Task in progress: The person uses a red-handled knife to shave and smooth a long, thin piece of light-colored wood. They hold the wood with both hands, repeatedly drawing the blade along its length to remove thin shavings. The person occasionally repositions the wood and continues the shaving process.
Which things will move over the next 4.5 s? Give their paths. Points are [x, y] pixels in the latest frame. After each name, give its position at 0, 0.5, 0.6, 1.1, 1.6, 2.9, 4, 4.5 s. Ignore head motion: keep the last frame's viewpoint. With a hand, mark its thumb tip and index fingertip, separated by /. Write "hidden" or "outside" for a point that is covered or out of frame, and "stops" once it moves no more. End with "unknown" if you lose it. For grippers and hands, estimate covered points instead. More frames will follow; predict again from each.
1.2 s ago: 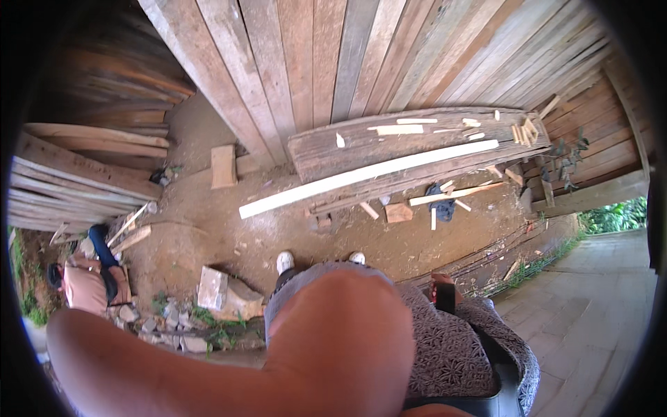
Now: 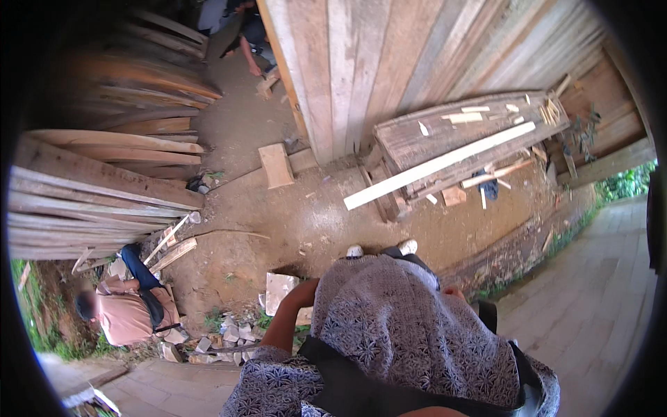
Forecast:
left hand: [327, 293]/[328, 282] [330, 281]/[329, 272] [333, 282]/[330, 274] [343, 236]/[335, 215] [353, 209]/[350, 195] [352, 190]/[353, 197] [347, 191]/[345, 187] [347, 190]/[342, 182]
right hand: [436, 293]/[438, 292] [441, 315]/[441, 312] [442, 318]/[445, 314] [456, 330]/[456, 327] [460, 322]/[455, 324] [444, 318]/[447, 317] [463, 303]/[458, 307] [451, 309]/[450, 310]

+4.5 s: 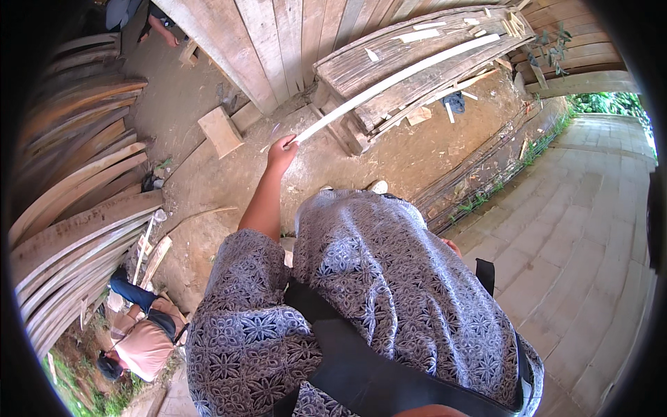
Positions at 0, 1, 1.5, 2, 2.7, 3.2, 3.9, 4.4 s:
long light-colored wood strip: [396, 78] [395, 73] [388, 75] [391, 81] [407, 81] [410, 81] [414, 76] [405, 79]
red-handled knife: [447, 232] [453, 214] [463, 214] [472, 213] [445, 230] [437, 236] [432, 226] [429, 220]
left hand: [300, 143]/[292, 135] [289, 137]/[290, 142] [277, 139]/[284, 143] [288, 153]/[287, 151] [306, 162]/[301, 138] [311, 161]/[307, 142] [322, 145]/[310, 137] [315, 149]/[306, 134]
right hand: [439, 241]/[438, 242] [456, 214]/[454, 215] [478, 214]/[473, 214] [475, 208]/[471, 211] [455, 222]/[453, 225] [442, 228]/[442, 233] [437, 220]/[433, 224] [433, 216]/[430, 218]

